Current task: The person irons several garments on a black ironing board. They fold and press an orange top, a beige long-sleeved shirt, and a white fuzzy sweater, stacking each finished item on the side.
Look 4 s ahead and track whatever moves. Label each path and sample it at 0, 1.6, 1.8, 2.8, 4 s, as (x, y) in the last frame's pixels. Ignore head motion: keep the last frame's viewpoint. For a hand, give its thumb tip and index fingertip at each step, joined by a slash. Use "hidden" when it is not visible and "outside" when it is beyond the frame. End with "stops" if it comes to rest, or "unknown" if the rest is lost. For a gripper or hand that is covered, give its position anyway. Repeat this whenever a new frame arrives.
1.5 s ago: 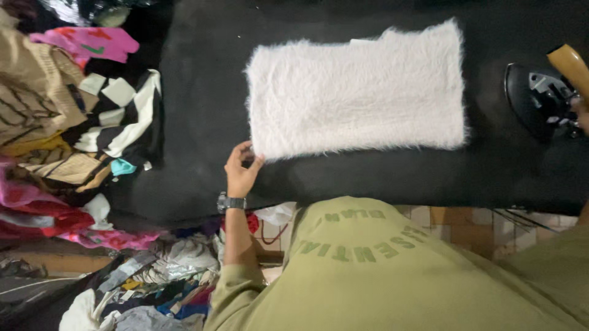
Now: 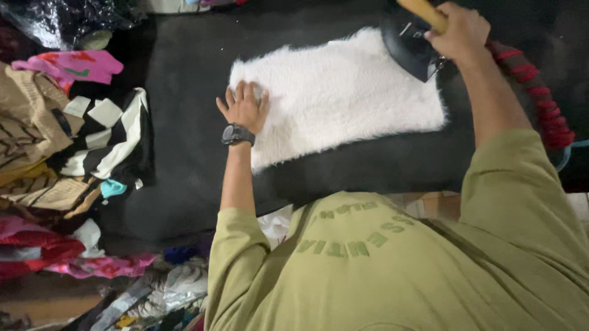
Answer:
white fuzzy sweater: (335, 97) (335, 97) (335, 97) (347, 43) (352, 94)
black steam iron with wooden handle: (416, 41) (423, 89) (471, 74) (527, 61) (527, 61)
left hand: (269, 92)/(255, 77) (248, 163)/(250, 166) (249, 161)/(250, 165) (276, 124)/(283, 97) (251, 70)/(231, 68)
right hand: (418, 33)/(430, 12) (443, 86)/(453, 70) (473, 67)/(504, 48) unknown

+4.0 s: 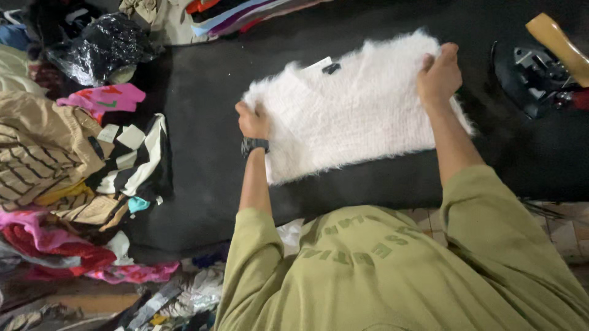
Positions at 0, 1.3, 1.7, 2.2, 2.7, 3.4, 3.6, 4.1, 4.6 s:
white fuzzy sweater: (353, 112) (348, 125) (348, 125) (348, 125) (348, 125) (348, 125) (348, 125) (348, 113) (338, 94)
black steam iron with wooden handle: (536, 72) (383, 65) (327, 88) (271, 115) (317, 121) (402, 116) (484, 94) (549, 72) (549, 72)
left hand: (257, 92)/(239, 91) (281, 168)/(273, 160) (289, 178)/(274, 166) (277, 188)/(268, 174) (293, 151)/(275, 128) (293, 164)/(277, 137) (291, 160)/(272, 136) (271, 132)/(268, 144) (261, 97)/(263, 98)
right hand: (427, 50)/(443, 41) (384, 49)/(392, 33) (330, 76)/(331, 58) (275, 109)/(268, 98) (326, 116)/(317, 106) (415, 115)/(412, 99) (491, 79)/(514, 59) (434, 97)/(467, 86) (435, 62)/(436, 52)

